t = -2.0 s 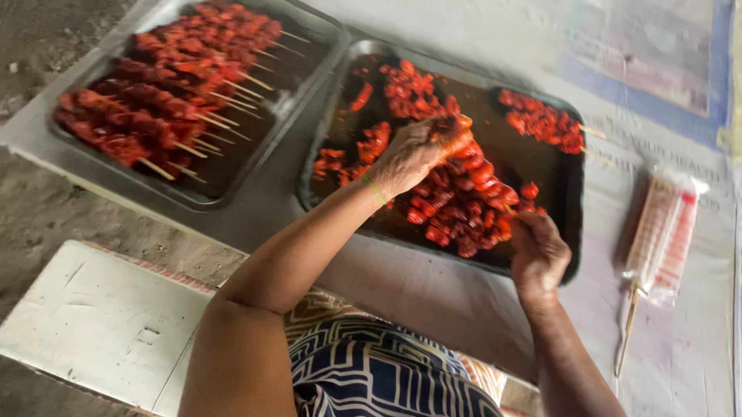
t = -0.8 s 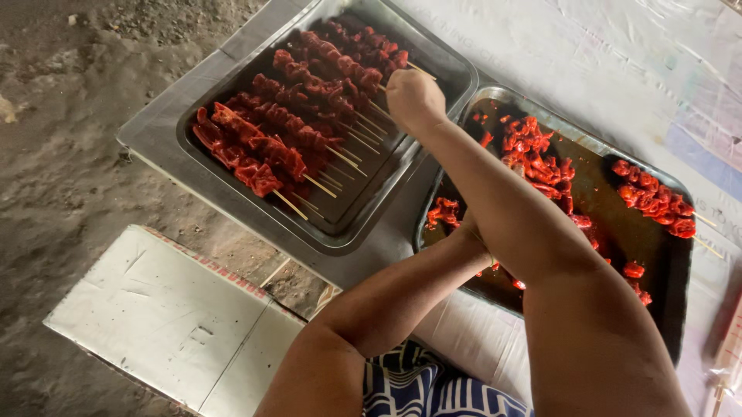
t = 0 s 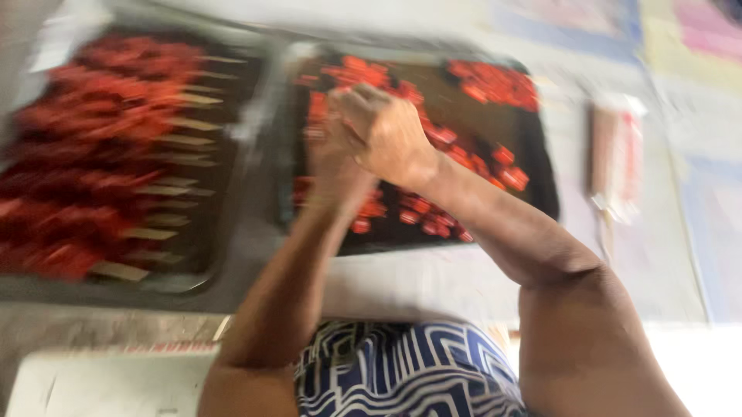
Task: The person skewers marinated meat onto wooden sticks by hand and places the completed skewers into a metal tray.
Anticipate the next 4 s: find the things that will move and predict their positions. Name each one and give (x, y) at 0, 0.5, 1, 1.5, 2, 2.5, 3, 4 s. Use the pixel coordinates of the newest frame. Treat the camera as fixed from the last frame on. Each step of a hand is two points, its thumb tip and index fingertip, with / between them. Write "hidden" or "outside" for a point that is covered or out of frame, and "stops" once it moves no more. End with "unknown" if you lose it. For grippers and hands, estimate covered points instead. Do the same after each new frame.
thin wooden skewer: hidden (599, 224) (575, 184) (577, 200) (621, 227) (536, 124) (475, 149) (476, 154)
red marinated meat piece: hidden hidden hidden hidden (407, 158) (441, 124) (416, 115) (443, 125)
left hand: (377, 140)/(370, 132) (349, 135)/(336, 113) (358, 137)/(345, 117) (400, 163)/(393, 149) (402, 170)/(407, 162) (439, 120)/(435, 112) (424, 122)/(421, 104) (439, 126)/(442, 114)
right hand: (342, 125)/(336, 101) (591, 228)/(608, 225) (577, 185)/(585, 188) (589, 221)/(586, 219) (645, 244)/(639, 249) (557, 170)/(549, 169) (509, 174)/(513, 167) (508, 174)/(511, 172)

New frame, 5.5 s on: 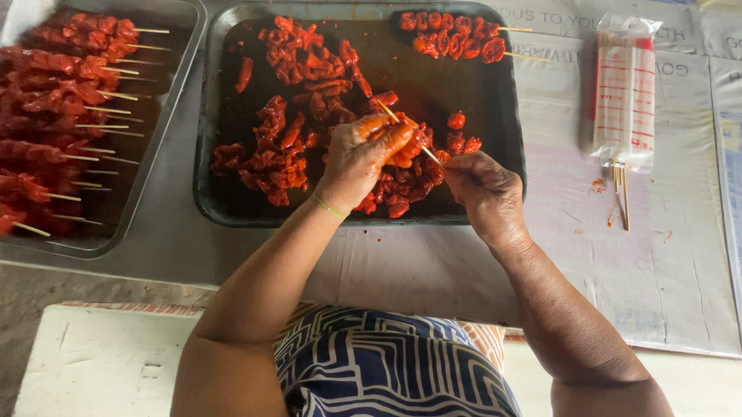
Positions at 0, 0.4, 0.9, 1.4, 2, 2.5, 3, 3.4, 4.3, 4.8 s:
thin wooden skewer: (414, 137) (434, 112) (485, 84) (490, 83) (507, 86) (439, 123) (422, 144) (514, 79) (518, 84) (418, 144)
red marinated meat piece: (403, 134) (432, 116) (501, 118) (508, 118) (520, 116) (464, 146) (452, 163) (532, 114) (531, 112) (446, 164)
curled red meat piece: hidden hidden hidden (390, 126) (416, 78) stops
red marinated meat chunk: hidden hidden (461, 149) (461, 149) (464, 151) (352, 100) (368, 99) (411, 122) (472, 149) (472, 149)
left hand: (402, 128)/(413, 125) (426, 105)/(435, 104) (446, 163)/(428, 148) (399, 130)/(393, 129) (454, 167)/(463, 160) (350, 85)/(349, 78) (352, 89)/(356, 76) (413, 135)/(414, 120) (343, 184)/(352, 169) (319, 129)/(325, 113)
right hand: (452, 171)/(447, 168) (474, 153)/(472, 159) (513, 138)/(511, 141) (521, 136)/(519, 138) (532, 140)/(528, 140) (482, 162)/(479, 163) (470, 176)/(470, 177) (544, 136)/(540, 140) (540, 134)/(540, 135) (464, 174)/(463, 177)

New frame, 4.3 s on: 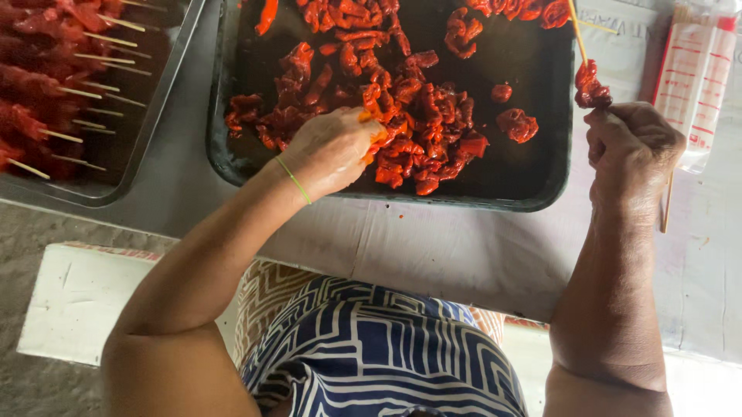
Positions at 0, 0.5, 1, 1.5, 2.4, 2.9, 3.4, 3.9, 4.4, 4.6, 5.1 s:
thin wooden skewer: (582, 52) (455, 113) (478, 94) (502, 77) (437, 123) (438, 121) (434, 121) (428, 109) (489, 74) (498, 69) (457, 104)
red marinated meat piece: (590, 87) (484, 138) (504, 118) (523, 108) (472, 144) (472, 145) (464, 146) (459, 142) (514, 118) (519, 117) (487, 133)
red marinated meat piece: hidden hidden hidden (375, 105) (375, 82) (381, 83) (387, 88) (425, 114) (500, 91) (508, 86) (470, 115)
red marinated meat piece: hidden hidden hidden hidden hidden hidden hidden hidden hidden (410, 133) (379, 63)
left hand: (368, 151)/(378, 135) (349, 85)/(357, 67) (339, 101)/(348, 77) (373, 134)/(377, 120) (376, 83)/(372, 63) (384, 84)/(380, 65) (376, 78)/(375, 62) (421, 110)/(421, 99) (429, 112)/(424, 92) (406, 145)/(409, 145) (381, 57)/(381, 41)
right hand: (597, 114)/(596, 115) (502, 152)/(500, 155) (526, 140)/(519, 140) (543, 131)/(537, 129) (495, 158)/(496, 158) (492, 159)/(496, 158) (482, 160)/(479, 160) (471, 160)/(471, 160) (526, 137)/(519, 138) (535, 130)/(529, 134) (506, 151)/(503, 150)

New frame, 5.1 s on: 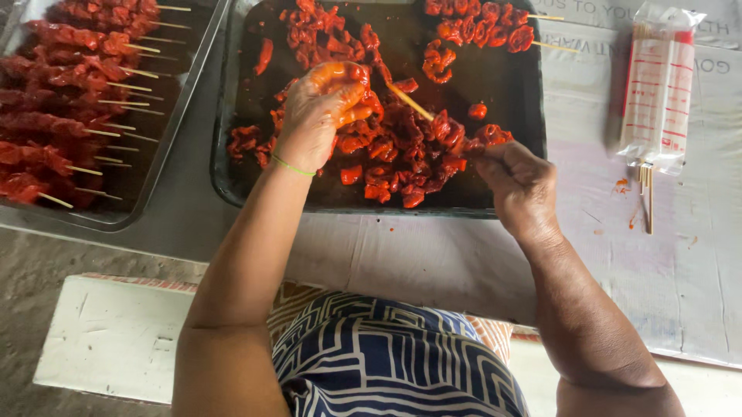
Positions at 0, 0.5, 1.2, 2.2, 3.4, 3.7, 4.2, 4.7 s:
thin wooden skewer: (432, 119) (422, 129) (419, 131) (415, 129) (467, 90) (484, 79) (535, 69) (489, 81)
red marinated meat piece: (463, 145) (458, 151) (454, 154) (446, 152) (496, 128) (510, 118) (549, 103) (519, 115)
red marinated meat piece: (445, 129) (437, 138) (434, 140) (429, 139) (483, 107) (498, 100) (542, 83) (505, 97)
red marinated meat piece: (357, 88) (356, 92) (369, 104) (381, 105) (466, 89) (485, 79) (534, 64) (486, 77)
small dark red meat piece: hidden hidden hidden hidden hidden (403, 127) (478, 153) (513, 168)
left hand: (357, 82)/(357, 68) (345, 82)/(342, 59) (359, 90)/(355, 70) (356, 93)/(363, 81) (406, 163)/(407, 155) (407, 138)/(407, 136) (467, 153)/(474, 132) (367, 126)/(372, 117)
right hand: (482, 160)/(479, 159) (473, 164)/(476, 163) (470, 165)/(471, 165) (460, 164)/(462, 167) (511, 140)/(507, 141) (523, 134)/(521, 136) (559, 123)/(558, 124) (534, 131)/(532, 129)

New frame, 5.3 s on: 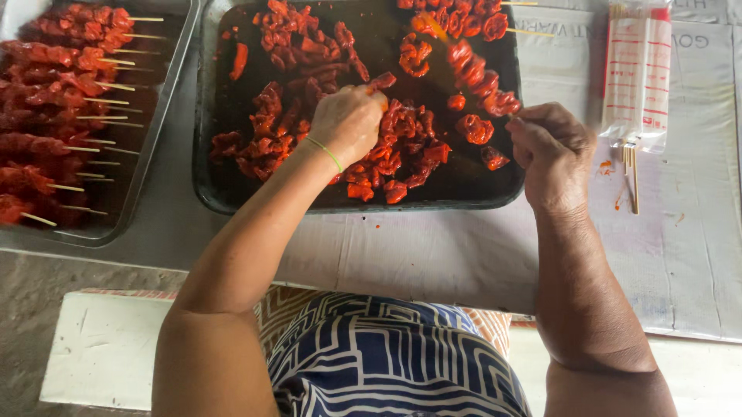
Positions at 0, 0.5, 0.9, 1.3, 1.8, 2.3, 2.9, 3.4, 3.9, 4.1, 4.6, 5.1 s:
thin wooden skewer: (468, 67) (452, 67) (454, 68) (421, 108) (404, 120) (406, 122) (406, 126) (406, 125) (405, 123) stops
red marinated meat piece: (500, 103) (485, 106) (487, 110) (455, 131) (441, 146) (439, 146) (442, 150) (441, 148) (438, 145) (440, 143) (437, 143) (434, 148)
red marinated meat piece: (483, 83) (470, 88) (473, 91) (437, 119) (420, 130) (421, 132) (423, 137) (422, 136) (422, 132) (423, 130) (421, 130) (419, 134)
red marinated meat piece: (465, 61) (452, 67) (456, 69) (416, 105) (399, 118) stops
red marinated meat piece: hidden (364, 102) (328, 77) (325, 83) (335, 83) (345, 85) (337, 77) (334, 83) (342, 80) (344, 80) (348, 81) (360, 92)
left hand: (371, 115)/(376, 112) (366, 122)/(365, 107) (335, 80)/(331, 65) (322, 81)/(322, 62) (318, 68)/(322, 52) (334, 81)/(336, 62) (316, 74)/(321, 53) (328, 80)/(324, 60) (337, 86)/(329, 63) (332, 80)/(325, 61) (327, 77)/(328, 61) (341, 83)/(344, 71)
right hand: (520, 124)/(516, 124) (503, 127)/(502, 125) (507, 130)/(504, 132) (479, 147)/(476, 148) (467, 159)/(463, 157) (466, 159)/(462, 161) (467, 163)/(465, 162) (466, 162)/(464, 163) (465, 159)/(463, 161) (466, 157)/(462, 158) (460, 157)/(457, 155) (453, 161)/(454, 162)

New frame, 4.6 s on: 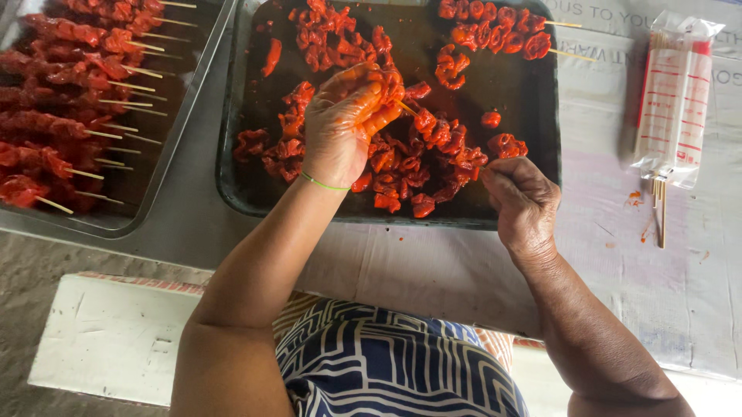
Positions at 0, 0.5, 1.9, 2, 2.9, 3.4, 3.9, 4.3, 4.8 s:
thin wooden skewer: (438, 131) (437, 132) (485, 98) (483, 97) (434, 122) (430, 130) stops
red marinated meat piece: (468, 159) (466, 163) (512, 130) (508, 131) (469, 146) (465, 152) (463, 153) stops
red marinated meat piece: (453, 144) (452, 148) (496, 113) (494, 111) (451, 134) (447, 139) stops
red marinated meat piece: (430, 124) (433, 130) (483, 96) (481, 95) (433, 122) (429, 128) stops
red marinated meat piece: (388, 90) (402, 103) (468, 79) (466, 78) (413, 108) (406, 118) stops
red marinated meat piece: hidden hidden (326, 127) (330, 126) (360, 91) (362, 95) (363, 102) (372, 102) (379, 106)
left hand: (369, 85)/(370, 68) (384, 93)/(387, 80) (327, 140)/(323, 128) (332, 142)/(330, 137) (361, 86)/(357, 65) (365, 87)/(355, 70) (380, 96)/(370, 82) (368, 92)/(366, 72) (370, 96)/(372, 81)
right hand: (491, 174)/(488, 172) (485, 178)/(486, 179) (535, 147)/(534, 149) (530, 148)/(530, 149) (495, 164)/(495, 165) (491, 168)/(491, 168) (490, 168)/(493, 172) (484, 170)/(488, 173) (479, 173)/(482, 174)

